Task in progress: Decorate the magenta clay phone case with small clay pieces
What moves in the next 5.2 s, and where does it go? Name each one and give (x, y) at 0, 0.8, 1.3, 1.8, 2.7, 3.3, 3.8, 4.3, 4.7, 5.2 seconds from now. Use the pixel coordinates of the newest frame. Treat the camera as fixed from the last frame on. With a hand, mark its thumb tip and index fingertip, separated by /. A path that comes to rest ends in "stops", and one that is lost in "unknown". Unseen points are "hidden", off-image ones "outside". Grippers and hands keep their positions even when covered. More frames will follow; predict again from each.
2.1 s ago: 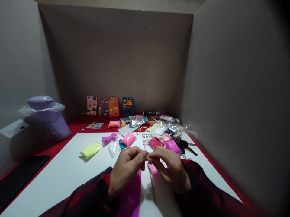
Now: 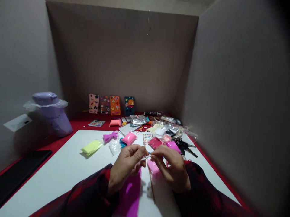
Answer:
left hand: (147, 148)/(148, 156) (147, 147)/(144, 154) (149, 150)/(146, 163) (151, 152)/(146, 162) (151, 151)/(146, 162) (151, 153)/(145, 160) (147, 145)/(145, 161) (152, 156)/(148, 158) (148, 155)/(145, 159) (150, 155)/(146, 160)

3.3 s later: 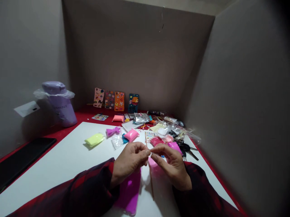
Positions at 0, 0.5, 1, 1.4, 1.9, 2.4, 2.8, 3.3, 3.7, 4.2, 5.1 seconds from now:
left hand: (154, 150)/(148, 156) (151, 142)/(148, 158) (155, 153)/(150, 155) (150, 152)/(148, 155) (153, 152)/(148, 156) (153, 150)/(149, 158) (153, 150)/(148, 160) (153, 149)/(148, 160) (155, 151)/(149, 158) (154, 150)/(148, 158) (149, 143)/(145, 158)

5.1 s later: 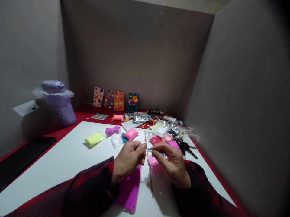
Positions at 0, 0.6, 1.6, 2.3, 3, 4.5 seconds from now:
thin white clay strip: (149, 151) (149, 151) (149, 150) (146, 152) (142, 159) (140, 163)
magenta clay phone case: (130, 183) (130, 183) (130, 183) (131, 177) (131, 174) (132, 186)
left hand: (149, 142)/(145, 157) (150, 146)/(144, 155) (131, 143)/(130, 143) (126, 180)/(129, 180) (138, 147)/(137, 154) (132, 157)/(139, 159)
right hand: (153, 152)/(152, 151) (153, 153)/(152, 149) (154, 151)/(152, 152) (151, 153)/(150, 155) (148, 161)/(147, 163) (144, 164)/(143, 167)

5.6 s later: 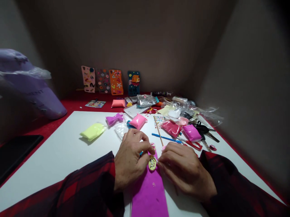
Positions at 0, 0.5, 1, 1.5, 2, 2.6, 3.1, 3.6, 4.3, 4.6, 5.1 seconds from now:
thin white clay strip: (156, 159) (156, 160) (157, 161) (156, 162) (156, 162) (160, 166) (165, 166) (165, 167) (158, 169) (156, 170) (156, 172)
left hand: (144, 152)/(155, 157) (147, 154)/(156, 159) (148, 154)/(156, 161) (148, 154)/(156, 160) (148, 154)/(156, 159) (153, 169)/(156, 173) (171, 175)/(160, 184) (166, 172)/(162, 184) (157, 173)/(154, 190) (154, 173)/(152, 189) (153, 173)/(151, 189)
right hand: (162, 164)/(160, 167) (162, 164)/(160, 166) (161, 165)/(159, 163) (158, 173)/(158, 165) (159, 175)/(157, 166) (160, 169)/(158, 161) (169, 152)/(159, 153) (170, 152)/(156, 149) (171, 161)/(161, 161) (172, 164)/(159, 164) (172, 167)/(160, 169)

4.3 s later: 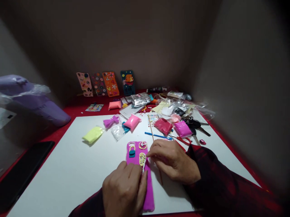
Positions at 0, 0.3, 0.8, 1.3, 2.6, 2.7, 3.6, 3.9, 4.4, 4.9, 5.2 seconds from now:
left hand: (143, 169)/(140, 182) (140, 169)/(139, 181) (140, 169)/(138, 181) (137, 169)/(136, 181) (133, 165)/(137, 163) (133, 165)/(137, 160) (136, 165)/(140, 166) (136, 165)/(140, 170) (138, 166)/(141, 169) (139, 165)/(143, 167) (138, 162)/(141, 169)
right hand: (156, 158)/(148, 159) (157, 161)/(145, 161) (158, 163)/(146, 165) (157, 163)/(144, 165) (158, 166)/(142, 168) stops

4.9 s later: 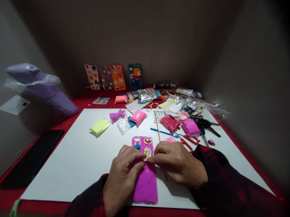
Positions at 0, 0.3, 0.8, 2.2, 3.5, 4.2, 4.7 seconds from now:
left hand: (144, 159)/(148, 162) (143, 157)/(145, 163) (144, 155)/(142, 164) (146, 154)/(141, 166) (141, 153)/(146, 156) (138, 153)/(144, 155) (139, 151)/(144, 156)

